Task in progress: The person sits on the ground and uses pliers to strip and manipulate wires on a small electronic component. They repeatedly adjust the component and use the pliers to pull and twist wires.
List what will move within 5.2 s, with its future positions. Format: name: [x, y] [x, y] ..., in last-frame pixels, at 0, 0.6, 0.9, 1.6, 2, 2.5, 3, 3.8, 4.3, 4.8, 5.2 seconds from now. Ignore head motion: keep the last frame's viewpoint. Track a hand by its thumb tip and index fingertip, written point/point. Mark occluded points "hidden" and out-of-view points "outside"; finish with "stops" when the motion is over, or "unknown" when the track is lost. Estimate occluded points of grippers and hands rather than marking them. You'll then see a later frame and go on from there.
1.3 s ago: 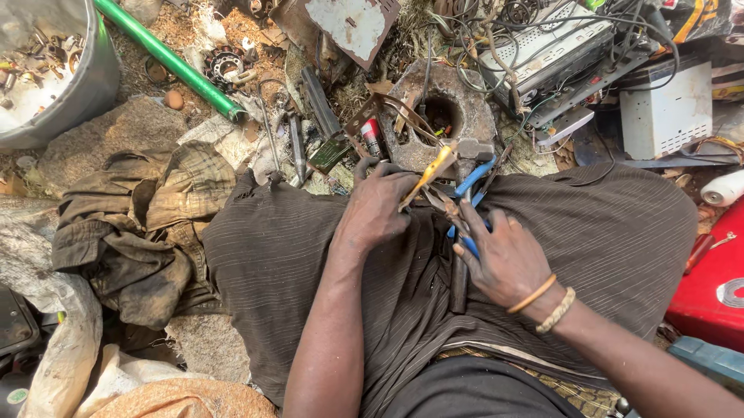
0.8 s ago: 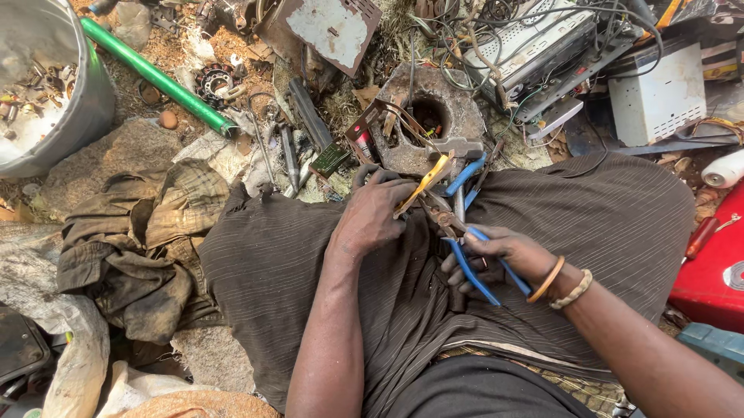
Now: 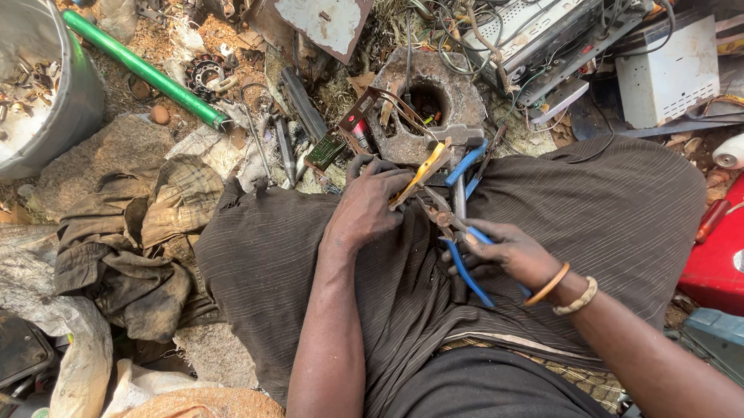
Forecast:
blue-handled pliers: [460, 240] [465, 220] [456, 235] [448, 260] stops
small yellow circuit board with wires: [421, 174] [420, 171] [419, 169] [419, 163] stops
left hand: [393, 215]/[414, 175] [392, 216]/[414, 174] [395, 211]/[414, 172] [404, 211]/[415, 167] [407, 209]/[414, 170] [413, 210]/[418, 169] [407, 210]/[420, 166] [405, 208]/[419, 164] stops
right hand: [468, 239]/[454, 226] [462, 220]/[446, 210] [461, 256]/[455, 220] [424, 175]/[429, 181] [422, 181]/[427, 172] [423, 182]/[429, 167] [420, 175]/[424, 175] [425, 178]/[427, 164] [423, 174]/[428, 178] [427, 169]/[434, 179] [429, 182]/[430, 164]

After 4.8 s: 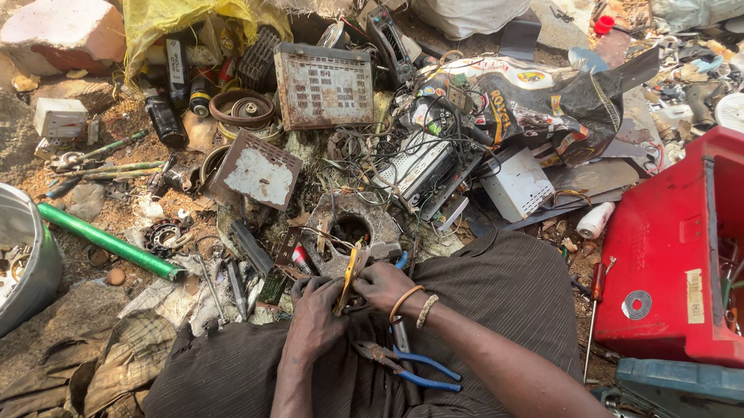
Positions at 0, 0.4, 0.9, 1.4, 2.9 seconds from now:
right hand: [357, 283]/[366, 290] [358, 293]/[358, 279] [355, 289]/[355, 279] [355, 292]/[355, 277] [355, 267]/[365, 264]

